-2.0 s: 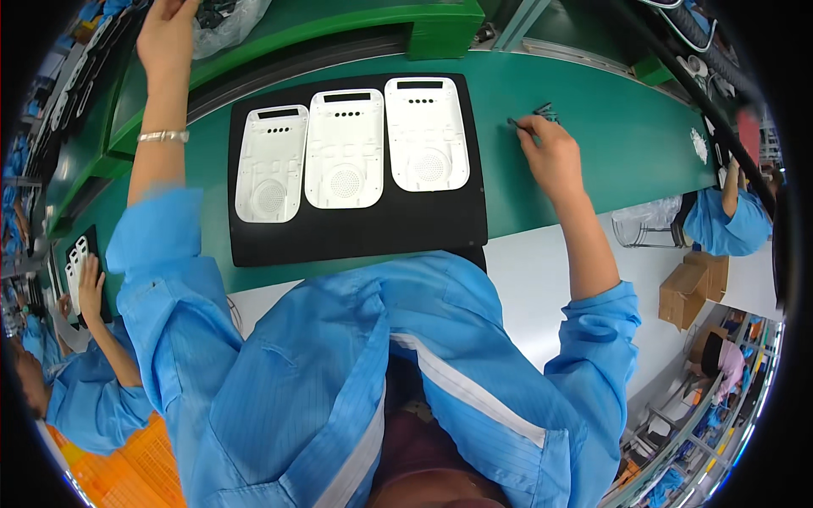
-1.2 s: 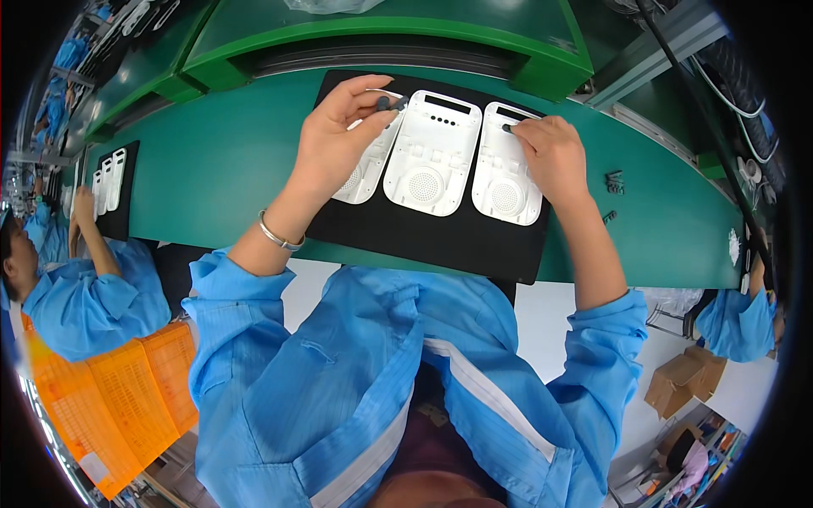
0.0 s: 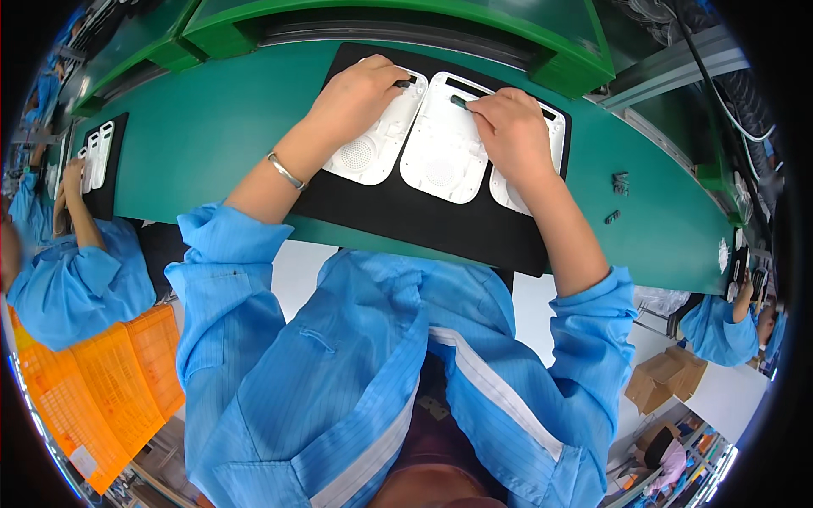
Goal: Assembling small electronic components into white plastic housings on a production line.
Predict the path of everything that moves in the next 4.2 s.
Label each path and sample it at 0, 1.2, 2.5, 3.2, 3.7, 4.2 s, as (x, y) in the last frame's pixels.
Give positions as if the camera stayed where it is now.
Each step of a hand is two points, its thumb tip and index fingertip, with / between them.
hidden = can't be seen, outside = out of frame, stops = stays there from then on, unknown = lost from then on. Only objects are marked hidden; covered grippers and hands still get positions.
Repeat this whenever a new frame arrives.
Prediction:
black foam tray: (432, 165) (432, 165) (432, 165) (428, 164) (444, 156) (431, 140)
white plastic housing: (377, 131) (377, 131) (377, 131) (357, 125) (443, 116) (435, 121)
white plastic housing: (530, 159) (530, 159) (530, 159) (524, 159) (530, 151) (501, 135)
small dark button strip: (459, 102) (456, 102) (483, 108) (459, 109) (509, 109) (478, 105)
small dark button strip: (401, 84) (395, 88) (384, 82) (384, 91) (412, 82) (411, 88)
left hand: (398, 89)/(402, 78) (391, 122)/(385, 78) (461, 136)/(464, 96) (303, 168)/(290, 136) (261, 175)/(246, 149) (485, 190)/(495, 166)
right hand: (481, 114)/(476, 108) (468, 135)/(474, 108) (524, 146)/(533, 120) (563, 159)/(569, 143) (519, 155)/(523, 127) (500, 152)/(488, 126)

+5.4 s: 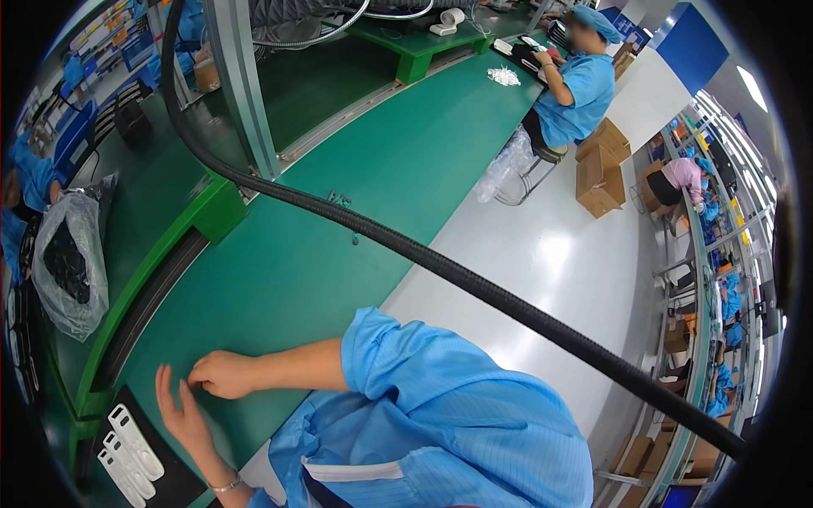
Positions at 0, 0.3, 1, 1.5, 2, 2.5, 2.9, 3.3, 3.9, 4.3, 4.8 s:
left hand: (180, 386)/(167, 369) (172, 331)/(167, 315) (167, 341)/(165, 328) (174, 340)/(173, 329) (175, 340)/(174, 327) (177, 339)/(175, 327) (176, 339)/(175, 327) (176, 339)/(175, 328) (179, 337)/(177, 326) (172, 339)/(169, 327) unknown

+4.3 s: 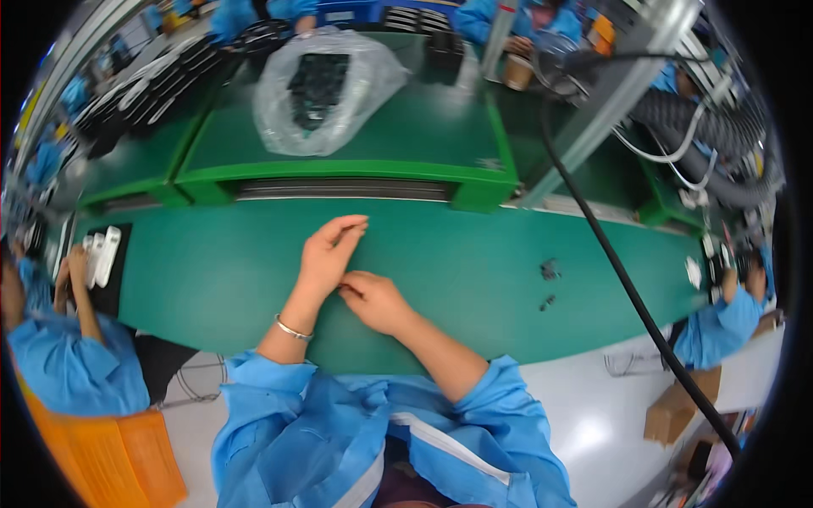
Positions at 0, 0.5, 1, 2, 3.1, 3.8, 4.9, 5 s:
left hand: (357, 231)/(362, 220) (306, 503)/outside unknown
right hand: (342, 291)/(338, 283) (349, 293)/(339, 281) (345, 289)/(337, 277) (380, 246)/(373, 231) (378, 254)/(372, 223) (377, 253)/(371, 224) (362, 252)/(355, 219) (360, 253)/(353, 222)

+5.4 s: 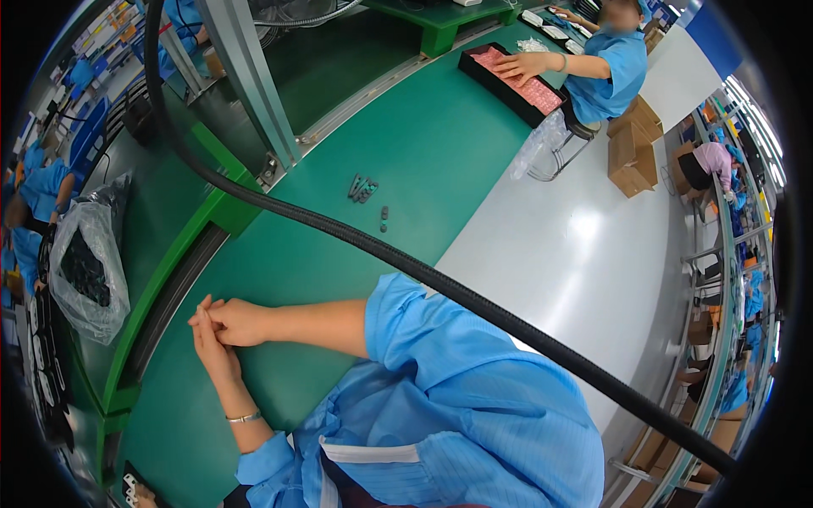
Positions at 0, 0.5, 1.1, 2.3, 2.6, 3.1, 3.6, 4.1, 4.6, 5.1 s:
left hand: (197, 313)/(208, 299) (199, 312)/(208, 298) (200, 311)/(211, 299) (208, 309)/(215, 296) (216, 302)/(198, 294) (223, 293)/(217, 281) (220, 295)/(214, 283) (227, 294)/(221, 283) (218, 304)/(215, 291) (209, 309)/(182, 297)
right hand: (218, 340)/(194, 325) (219, 340)/(194, 323) (219, 338)/(196, 322) (224, 335)/(198, 319) (225, 329)/(207, 317) (228, 313)/(215, 306) (232, 312)/(215, 302) (233, 314)/(219, 305) (223, 327)/(216, 324) (229, 329)/(210, 314)

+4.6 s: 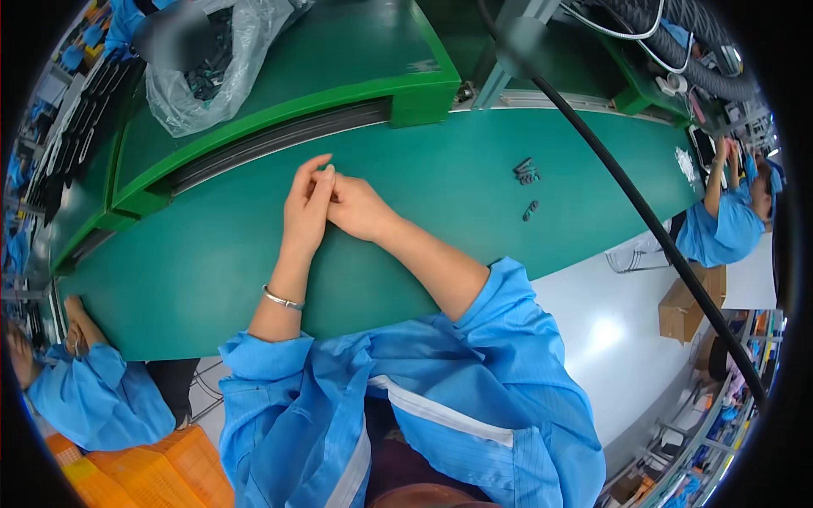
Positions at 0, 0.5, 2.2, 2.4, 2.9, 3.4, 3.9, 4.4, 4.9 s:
bunch of small dark button strips: (525, 171) (525, 171) (525, 171) (525, 171) (525, 171) (519, 166) (515, 139) (459, 103) (386, 67)
handful of small dark parts: hidden hidden hidden hidden hidden (342, 200) (363, 197) (368, 192) (359, 198)
left hand: (330, 172)/(333, 159) (320, 171)/(299, 141) (228, 63)/(231, 39) (217, 59)/(212, 28) (307, 198)/(309, 169) (348, 205)/(355, 189) (362, 205)/(369, 190) (365, 201)/(374, 187) (359, 206)/(367, 191)
right hand: (315, 198)/(309, 191) (320, 203)/(308, 177) (317, 205)/(303, 186) (314, 208)/(298, 192) (520, 228)/(500, 196) (517, 175)/(519, 155) (516, 142)/(510, 130) (400, 49)/(393, 38) (399, 58)/(399, 43)

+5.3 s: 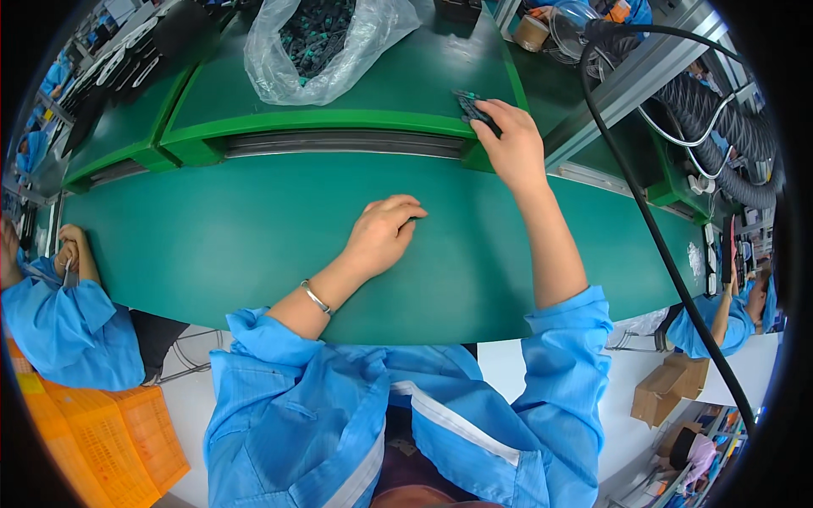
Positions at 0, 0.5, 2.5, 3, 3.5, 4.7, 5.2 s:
handful of small dark parts: (413, 220) (412, 221) hidden hidden (391, 214) stops
right hand: (480, 122)/(485, 103) (450, 180)/(444, 165) (414, 201)/(411, 192) unknown

